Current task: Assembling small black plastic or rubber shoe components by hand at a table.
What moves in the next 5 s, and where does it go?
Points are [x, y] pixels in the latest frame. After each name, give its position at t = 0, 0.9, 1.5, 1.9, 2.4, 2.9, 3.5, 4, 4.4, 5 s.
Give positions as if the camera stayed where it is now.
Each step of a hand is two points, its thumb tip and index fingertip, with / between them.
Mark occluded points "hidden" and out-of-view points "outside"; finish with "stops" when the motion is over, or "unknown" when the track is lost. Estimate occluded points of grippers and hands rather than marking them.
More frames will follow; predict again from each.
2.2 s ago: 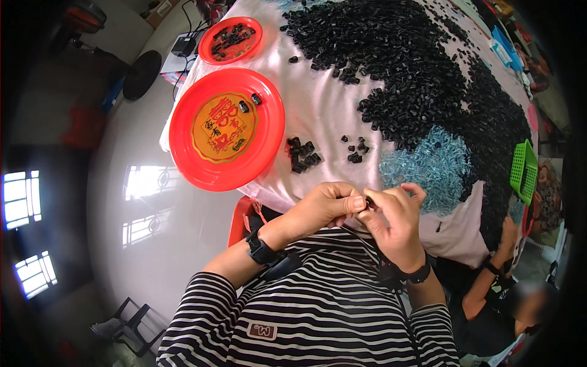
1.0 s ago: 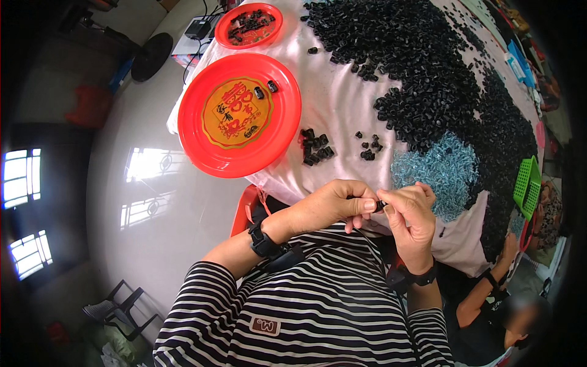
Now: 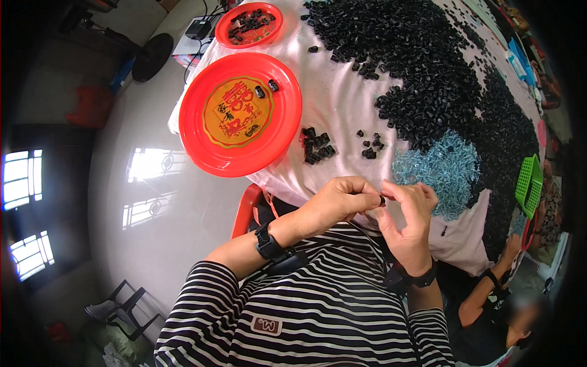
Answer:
small black plastic component: [382, 201] [377, 201] [374, 202] [364, 191] [363, 186] [310, 145] [252, 105] stops
thin translucent blue pin: hidden hidden hidden hidden hidden hidden hidden [388, 197] [384, 206] [372, 214]
left hand: [377, 198]/[378, 203] [376, 204]/[369, 220] [372, 204]/[372, 204] [363, 181]/[376, 191] [359, 177]/[371, 189] [285, 125]/[278, 101] [334, 154]/[336, 145] [365, 208]/[373, 198] [363, 210]/[372, 204] [365, 215]/[370, 207]
right hand: [379, 208]/[385, 189] [372, 215]/[380, 217] [429, 184]/[433, 175] [436, 177]/[433, 173] [433, 173]/[428, 175] [425, 178]/[422, 172] [422, 184]/[419, 177] [398, 202]/[397, 195] [391, 213]/[392, 206] [375, 215]/[375, 210]

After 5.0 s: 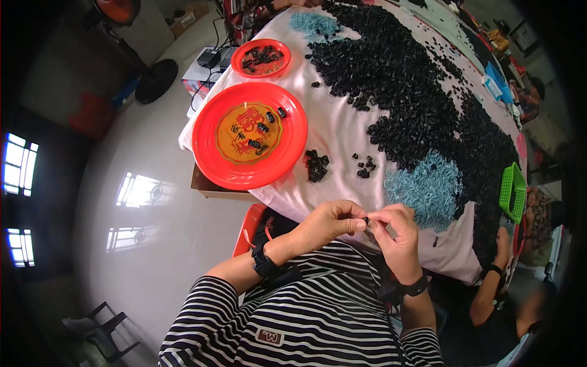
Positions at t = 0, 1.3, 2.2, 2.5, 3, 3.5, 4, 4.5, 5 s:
small black plastic component: [366, 221] [351, 216] [353, 219] [353, 220] [362, 222] [363, 222] [363, 223] [361, 226] [358, 228]
tiny black plastic cap: hidden hidden hidden [378, 194] [372, 219] [368, 219] hidden hidden hidden
left hand: [364, 224]/[367, 220] [350, 220]/[352, 215] [348, 236]/[351, 227] [352, 226]/[355, 221] [357, 226]/[361, 221] [358, 227]/[359, 223] [359, 225]/[359, 231] [359, 223]/[362, 229] [356, 226]/[355, 236]
right hand: [373, 223]/[374, 216] [366, 189]/[356, 169] [368, 186]/[372, 181] [377, 196]/[378, 189] [372, 223]/[373, 211] [370, 223]/[370, 213] [366, 227]/[367, 215] [358, 236]/[364, 215] [355, 235]/[364, 230]

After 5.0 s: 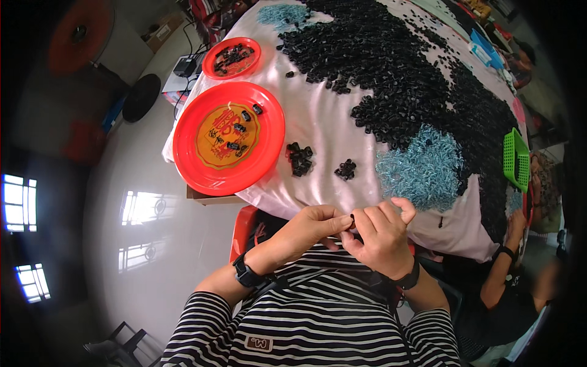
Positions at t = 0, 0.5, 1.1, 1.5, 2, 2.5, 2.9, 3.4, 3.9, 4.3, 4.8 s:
small black plastic component: [352, 218] [349, 222] [343, 216] [336, 214] hidden hidden hidden hidden hidden hidden hidden
thin translucent blue pin: hidden hidden hidden hidden hidden hidden hidden [369, 197] [360, 208] stops
left hand: [349, 216]/[350, 227] [347, 217]/[350, 227] [338, 204]/[353, 215] [326, 194]/[345, 221] [315, 181]/[323, 183] [317, 169]/[310, 164] [316, 163]/[310, 159] [343, 191]/[355, 197] [349, 201]/[360, 202] stops
right hand: [350, 226]/[359, 220] [346, 229]/[352, 213] [411, 183]/[416, 172] [419, 168]/[414, 166] [415, 171]/[411, 165] [403, 176]/[400, 173] [398, 181]/[396, 179] [376, 201]/[374, 194] [367, 210]/[367, 203] [372, 205]/[372, 197] [369, 208]/[367, 201]

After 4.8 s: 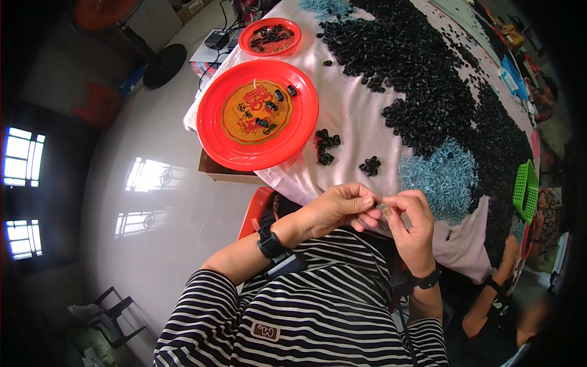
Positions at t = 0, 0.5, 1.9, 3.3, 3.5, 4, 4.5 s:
right hand: [389, 207]/[389, 200] [385, 210]/[385, 203] [398, 187]/[396, 177] [389, 204]/[390, 195] [388, 205]/[388, 197] [383, 209]/[383, 192] [374, 215]/[383, 200]

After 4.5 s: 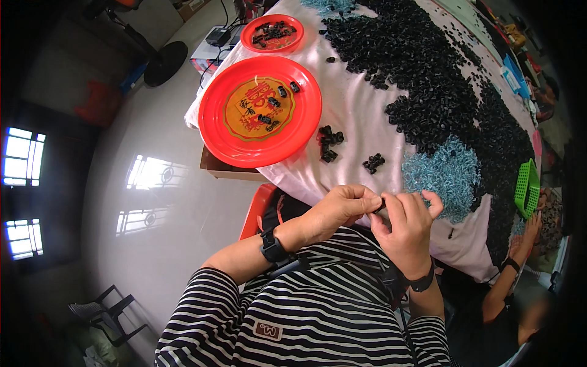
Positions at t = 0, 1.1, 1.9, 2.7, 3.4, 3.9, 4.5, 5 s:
small black plastic component: [382, 204] [373, 213] [370, 211] [369, 209] [369, 207] [363, 198] [317, 140] [282, 100]
left hand: [381, 200]/[380, 208] [375, 205]/[369, 220] [373, 205]/[364, 219] [371, 197]/[376, 200] [371, 195]/[379, 210] [360, 178]/[375, 202] [311, 125]/[307, 110] [337, 161]/[338, 153]
right hand: [378, 213]/[387, 197] [370, 216]/[380, 212] [366, 219]/[377, 211] [426, 191]/[433, 178] [401, 186]/[403, 181] [401, 188]/[404, 186] [405, 191]/[406, 187] [405, 190]/[407, 186]

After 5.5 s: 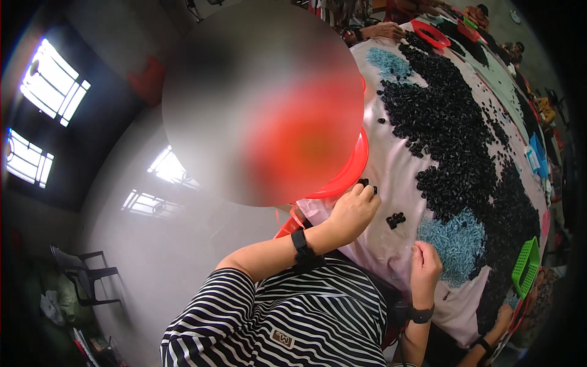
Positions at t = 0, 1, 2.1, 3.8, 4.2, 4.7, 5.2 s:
small black plastic component: hidden [393, 253] [393, 266] [397, 247] [398, 249] [395, 254] [395, 255]
left hand: [372, 210]/[374, 203] [392, 250]/[396, 254] [390, 264]/[398, 267] [393, 245]/[393, 251] [394, 247]/[394, 253] [392, 251]/[390, 257] [393, 251]/[387, 265]
right hand: [417, 249]/[419, 245] [400, 254]/[402, 248] [399, 227]/[402, 228] [400, 251]/[404, 240] [389, 258]/[403, 241] [388, 256]/[398, 252] [387, 259]/[399, 261]

